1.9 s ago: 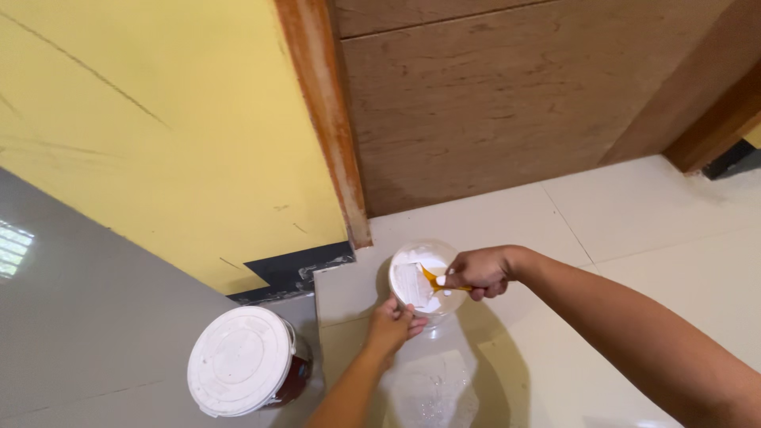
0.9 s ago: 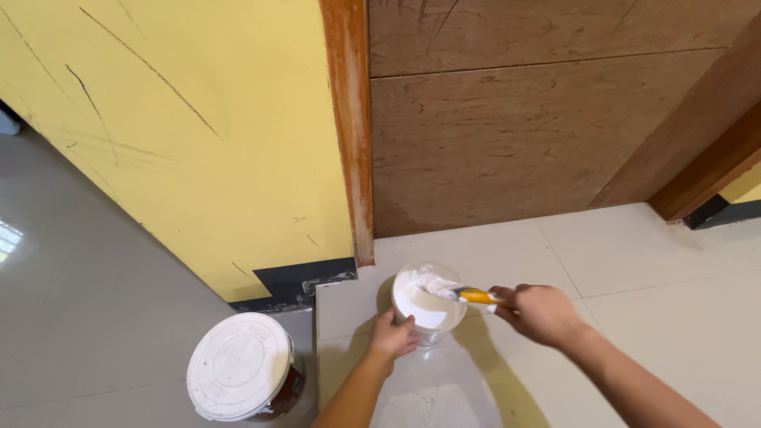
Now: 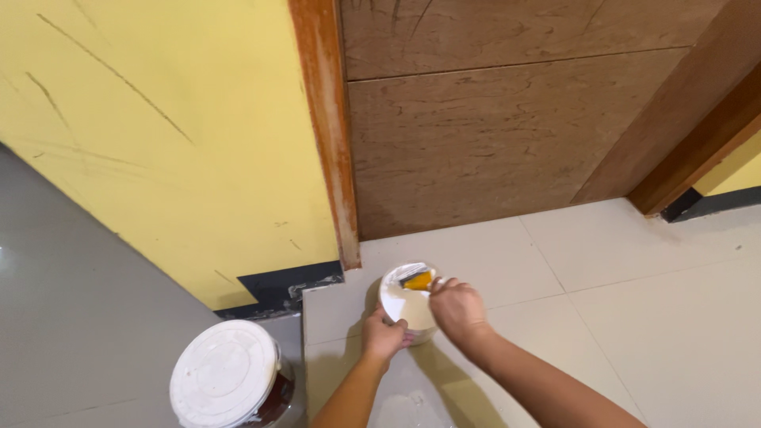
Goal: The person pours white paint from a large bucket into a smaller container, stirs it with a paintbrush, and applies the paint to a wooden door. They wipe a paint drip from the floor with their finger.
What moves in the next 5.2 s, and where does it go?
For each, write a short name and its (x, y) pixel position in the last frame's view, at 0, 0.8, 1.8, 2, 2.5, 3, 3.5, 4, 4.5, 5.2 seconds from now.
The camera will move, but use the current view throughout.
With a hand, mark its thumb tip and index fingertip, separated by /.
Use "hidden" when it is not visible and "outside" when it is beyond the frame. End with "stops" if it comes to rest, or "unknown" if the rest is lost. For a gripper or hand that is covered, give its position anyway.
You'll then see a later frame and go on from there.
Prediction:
paintbrush with yellow and red handle: (421, 282) (468, 300) (486, 182) (490, 43) (476, 36) outside outside outside outside outside
left hand: (404, 320)/(394, 303) (381, 280)/(377, 262) (377, 170)/(380, 151) (389, 112)/(394, 93) (421, 46)/(428, 26) (463, 15)/outside (466, 7)/outside outside outside outside
right hand: (447, 297)/(447, 283) (490, 314)/(488, 329) (509, 210)/(500, 234) (509, 95)/(506, 86) (483, 82)/(505, 53) outside outside outside outside outside

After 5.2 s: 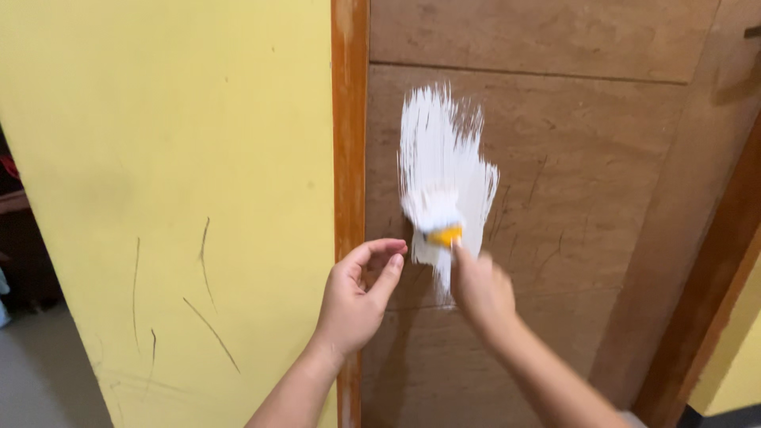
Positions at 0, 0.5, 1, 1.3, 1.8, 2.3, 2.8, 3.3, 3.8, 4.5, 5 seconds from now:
paintbrush with yellow and red handle: (445, 235) (487, 330) (492, 304) (496, 288) (549, 200) (555, 222) (499, 393) outside outside outside outside
left hand: (399, 259)/(404, 247) (420, 307)/(422, 293) (477, 332)/(483, 320) (475, 340)/(478, 327) (473, 304)/(479, 294) (489, 315)/(495, 305) (470, 373)/(474, 363) outside outside outside outside
right hand: (456, 263)/(456, 244) (511, 350)/(506, 352) (560, 203)/(569, 204) (515, 319)/(517, 312) (580, 210)/(582, 205) (567, 249)/(571, 237) (528, 420)/(527, 413) outside outside outside outside

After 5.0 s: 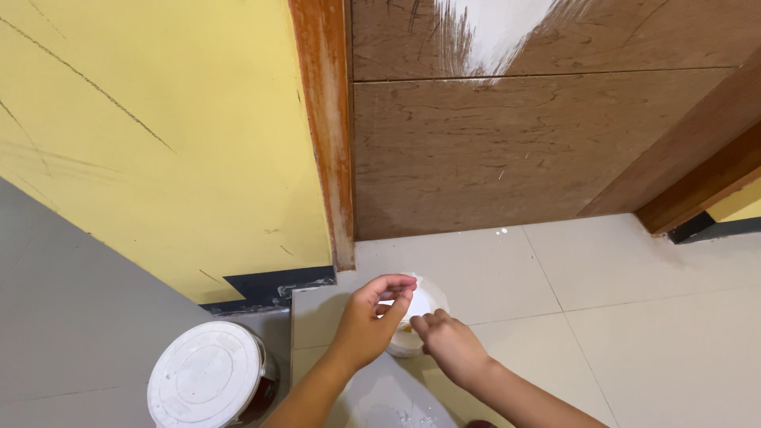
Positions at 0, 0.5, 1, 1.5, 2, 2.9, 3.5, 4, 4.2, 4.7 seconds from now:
left hand: (408, 294)/(414, 285) (411, 294)/(414, 286) (450, 272)/(454, 264) (504, 264)/(505, 257) (503, 256)/(504, 250) (501, 248)/(502, 242) (504, 248)/(505, 242) (489, 255)/(489, 249) (483, 257)/(484, 248) (461, 242)/(461, 233)
right hand: (431, 348)/(423, 332) (429, 379)/(419, 324) (536, 283)/(522, 260) (533, 264)/(529, 249) (503, 256)/(514, 228) (522, 241)/(522, 224) (516, 241)/(513, 228) (528, 223)/(518, 222) (515, 229)/(502, 228) (549, 245)/(523, 240)

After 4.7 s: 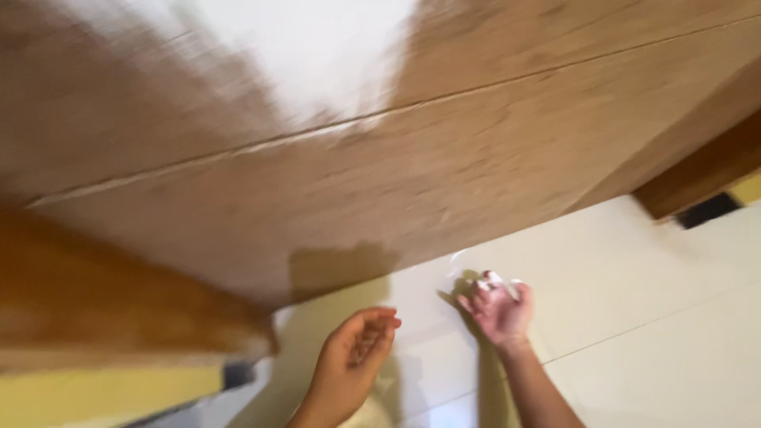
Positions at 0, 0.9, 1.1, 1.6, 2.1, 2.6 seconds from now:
small clear plastic paint container: hidden (362, 420) outside outside outside outside
left hand: (391, 334)/(394, 316) outside outside outside outside outside
right hand: (517, 281)/(487, 276) (388, 323)/(348, 353) (353, 340)/(315, 375) (206, 407)/outside outside outside

